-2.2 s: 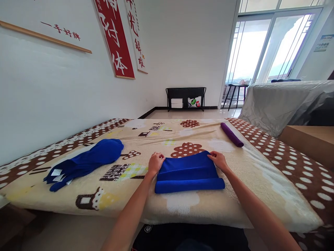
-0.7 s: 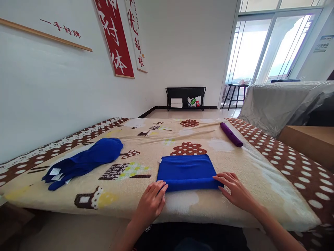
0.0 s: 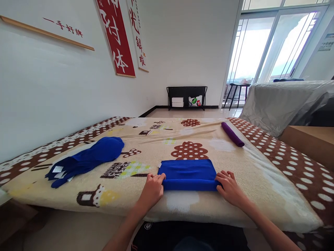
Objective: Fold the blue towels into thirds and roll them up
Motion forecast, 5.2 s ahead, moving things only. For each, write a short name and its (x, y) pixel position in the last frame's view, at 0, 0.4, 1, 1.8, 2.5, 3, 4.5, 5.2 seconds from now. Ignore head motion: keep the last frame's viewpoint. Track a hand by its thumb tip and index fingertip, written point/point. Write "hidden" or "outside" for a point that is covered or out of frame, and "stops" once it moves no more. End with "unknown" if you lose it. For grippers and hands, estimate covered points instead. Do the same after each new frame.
left hand: (159, 185)/(166, 182) (192, 182)/(193, 177) (161, 187)/(169, 179) (160, 184)/(165, 184) (168, 175)/(167, 171) (163, 187)/(171, 176) (159, 186)/(164, 174) (156, 184)/(162, 173)
right hand: (220, 184)/(216, 185) (194, 181)/(188, 175) (221, 186)/(212, 177) (214, 182)/(212, 184) (209, 177)/(207, 172) (215, 184)/(207, 174) (211, 183)/(204, 172) (214, 181)/(207, 172)

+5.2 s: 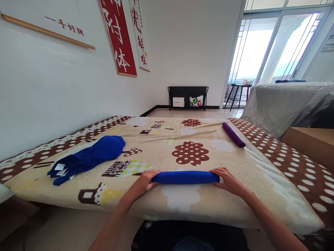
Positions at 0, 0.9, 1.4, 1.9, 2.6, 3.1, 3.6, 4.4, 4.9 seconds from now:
blue towel: (186, 178) (206, 167) (206, 170) (208, 164) (218, 154) (220, 141) (220, 117) (224, 132) (224, 132)
left hand: (157, 183)/(164, 172) (206, 206)/(204, 189) (205, 206)/(202, 190) (206, 202)/(202, 188) (209, 184)/(206, 176) (206, 167)/(207, 158) (203, 166)/(205, 159) (113, 147)/(112, 146) (120, 130)/(114, 136)
right hand: (215, 181)/(208, 172) (201, 144)/(201, 137) (200, 148)/(200, 141) (206, 141)/(205, 134) (211, 123)/(212, 119) (214, 110)/(217, 110) (221, 115)/(221, 112) (233, 145)/(229, 141) (243, 148)/(242, 142)

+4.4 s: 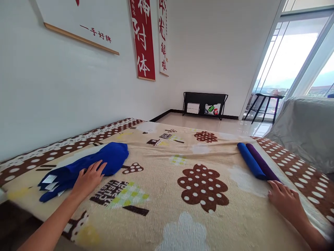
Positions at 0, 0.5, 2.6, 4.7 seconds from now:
blue towel: (95, 163) (95, 160) (201, 234) (201, 181)
left hand: (107, 168)/(108, 164) (116, 150)/(108, 156) outside/(169, 240) (104, 178)/(111, 169)
right hand: (271, 194)/(263, 183) (291, 205)/(289, 192) outside/(307, 236) outside

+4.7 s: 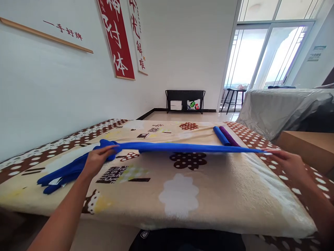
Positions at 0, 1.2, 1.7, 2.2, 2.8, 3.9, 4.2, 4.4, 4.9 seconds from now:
blue towel: (185, 148) (188, 179) stops

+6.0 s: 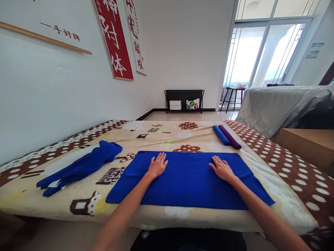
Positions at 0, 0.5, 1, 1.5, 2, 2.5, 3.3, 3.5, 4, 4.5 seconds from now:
left hand: (167, 163)/(167, 156) (168, 173)/(165, 165) (128, 187)/(123, 178) (184, 182)/(185, 170) (174, 187)/(172, 175) (126, 188)/(128, 177) (142, 178)/(139, 170) (142, 180)/(141, 171) (183, 160)/(183, 154) (140, 156)/(137, 153)
right hand: (211, 165)/(212, 158) (225, 179)/(225, 168) (255, 194)/(253, 183) (199, 185)/(197, 175) (208, 188)/(204, 177) (256, 193)/(254, 182) (241, 182)/(244, 173) (236, 181)/(238, 173) (196, 162)/(195, 156) (236, 159)/(239, 156)

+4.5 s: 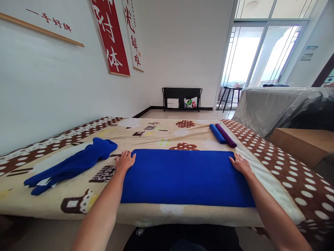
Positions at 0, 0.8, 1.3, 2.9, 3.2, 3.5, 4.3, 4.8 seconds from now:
blue towel: (184, 176) (183, 177) (183, 177) (183, 175) (187, 168) (196, 159) (195, 132) (191, 135)
left hand: (136, 154)/(132, 151) (183, 156)/(183, 151) (178, 150)/(176, 146) (183, 143)/(181, 141) unknown
right hand: (231, 157)/(235, 154) (170, 220)/(164, 200) (187, 214)/(182, 208) (187, 210)/(181, 202) (203, 199)/(197, 193) (243, 142)/(242, 137) (244, 98)/(243, 95) (237, 103)/(238, 104)

